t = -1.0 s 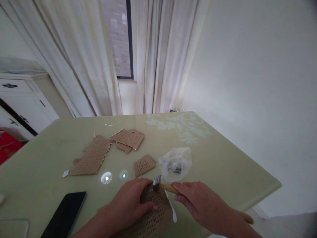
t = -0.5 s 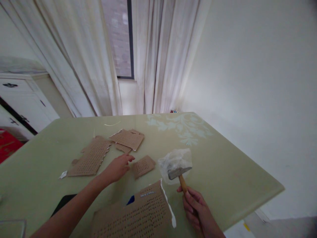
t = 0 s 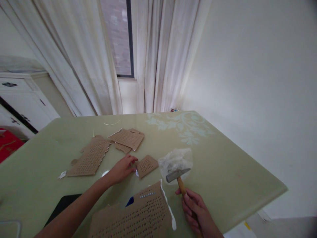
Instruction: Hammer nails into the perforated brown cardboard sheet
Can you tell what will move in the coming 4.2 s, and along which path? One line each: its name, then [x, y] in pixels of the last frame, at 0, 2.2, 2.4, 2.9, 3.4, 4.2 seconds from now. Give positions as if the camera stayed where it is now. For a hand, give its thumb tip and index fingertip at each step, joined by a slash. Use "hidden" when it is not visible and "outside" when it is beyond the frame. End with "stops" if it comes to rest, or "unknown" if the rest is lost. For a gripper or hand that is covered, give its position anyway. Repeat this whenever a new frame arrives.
hammer with wooden handle: [182, 186] [162, 176] stops
large perforated brown cardboard sheet: [135, 218] [158, 167] [156, 162] [144, 179] [121, 178] [132, 180]
left hand: [135, 167]/[138, 161] [145, 186]/[154, 177] [142, 177]/[151, 167] [131, 157]/[141, 152] [132, 149]/[138, 146] [132, 155]/[139, 150]

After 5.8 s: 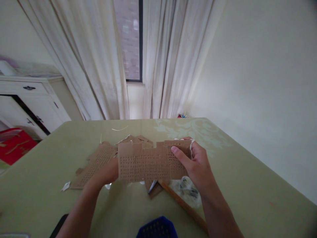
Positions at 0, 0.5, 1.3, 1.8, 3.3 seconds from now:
large perforated brown cardboard sheet: [153, 163] [137, 189] [131, 209] [152, 159] [136, 189]
left hand: [133, 158]/[132, 164] [138, 156]/[140, 156] [145, 175]/[151, 169] [110, 138]/[113, 133] [128, 155]/[123, 164]
right hand: [173, 146]/[177, 144] [168, 156]/[169, 153] [160, 165]/[162, 163] [173, 149]/[177, 150] [175, 156]/[174, 157]

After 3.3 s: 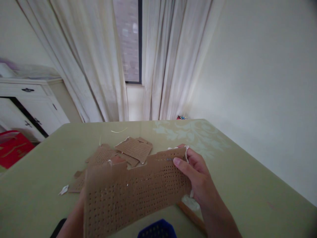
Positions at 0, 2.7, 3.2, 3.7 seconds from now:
large perforated brown cardboard sheet: [136, 191] [134, 194] [133, 210] [128, 203]
right hand: [174, 157]/[173, 159] [171, 159]/[168, 159] [160, 176]/[164, 161] [163, 163]/[167, 149]

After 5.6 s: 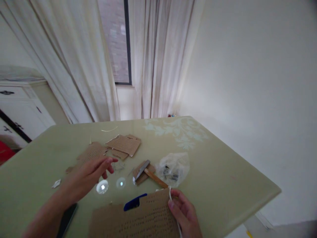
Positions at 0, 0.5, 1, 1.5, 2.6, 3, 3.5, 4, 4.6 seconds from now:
hammer with wooden handle: [154, 177] [154, 177] [154, 177] [154, 177] [159, 173] [167, 197] [165, 202] [151, 200] [145, 207]
large perforated brown cardboard sheet: [138, 220] [119, 234] [117, 229] [121, 233] stops
small steel nail: hidden hidden hidden hidden [128, 202] [131, 202] [132, 204] [134, 205] hidden
left hand: [109, 163]/[115, 165] [91, 228]/[95, 210] [96, 218]/[102, 207] [110, 180]/[112, 178] [125, 202]/[126, 207] [128, 204]/[131, 207] [130, 205]/[133, 208] [129, 207]/[133, 211] [128, 209]/[132, 215]
right hand: [171, 200]/[168, 192] [153, 201]/[155, 187] [155, 196]/[156, 185] [162, 189]/[161, 182] [170, 181]/[166, 181] [181, 210]/[182, 217] [178, 212]/[179, 220] [170, 204]/[173, 210] [168, 212]/[171, 217]

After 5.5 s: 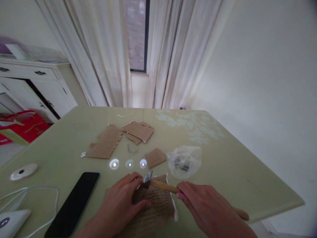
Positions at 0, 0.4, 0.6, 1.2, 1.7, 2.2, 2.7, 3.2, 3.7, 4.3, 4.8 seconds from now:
hammer with wooden handle: [167, 188] [170, 185] [172, 183] [165, 185] [166, 186] [170, 186] [169, 192] [181, 182] [185, 181] stops
large perforated brown cardboard sheet: [148, 214] [148, 212] [148, 209] [147, 208] [147, 208] [149, 207] [149, 207] [147, 206] [149, 197] stops
left hand: [145, 201]/[145, 188] [144, 196]/[146, 181] [144, 194]/[146, 180] [145, 194]/[144, 184] [145, 194]/[146, 184] [148, 185]/[151, 168] [151, 187]/[153, 182] [144, 193]/[146, 175] [135, 167]/[135, 164] [128, 153]/[125, 152] [148, 169]/[149, 171]
right hand: [181, 193]/[182, 199] [184, 193]/[184, 198] [184, 191]/[182, 193] [176, 189]/[178, 196] [176, 193]/[177, 199] [180, 195]/[178, 202] [180, 201]/[178, 209] [188, 192]/[187, 206] [190, 190]/[186, 201] stops

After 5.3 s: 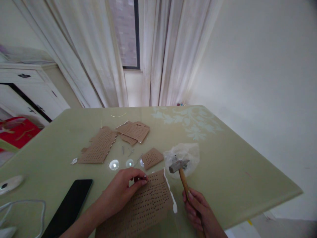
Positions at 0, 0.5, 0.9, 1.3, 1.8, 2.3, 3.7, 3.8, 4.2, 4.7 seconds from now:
hammer with wooden handle: [184, 180] [185, 180] [178, 176] [174, 176] [171, 181] [173, 181] [175, 166] [175, 166] [173, 170] [168, 179]
left hand: [144, 180]/[146, 182] [145, 180]/[147, 183] [145, 180]/[148, 183] [144, 181]/[148, 183] [145, 181]/[147, 185] [145, 183]/[148, 187] [143, 179]/[149, 181] [144, 178]/[150, 179] [145, 176]/[151, 175] [144, 177]/[150, 179]
right hand: [188, 191]/[184, 199] [189, 191]/[188, 201] [187, 186]/[188, 192] [185, 187]/[181, 184] [182, 189]/[178, 188] [184, 193]/[180, 190] [167, 180]/[173, 181] [166, 180]/[172, 181] [179, 177]/[180, 185] [177, 185]/[178, 192]

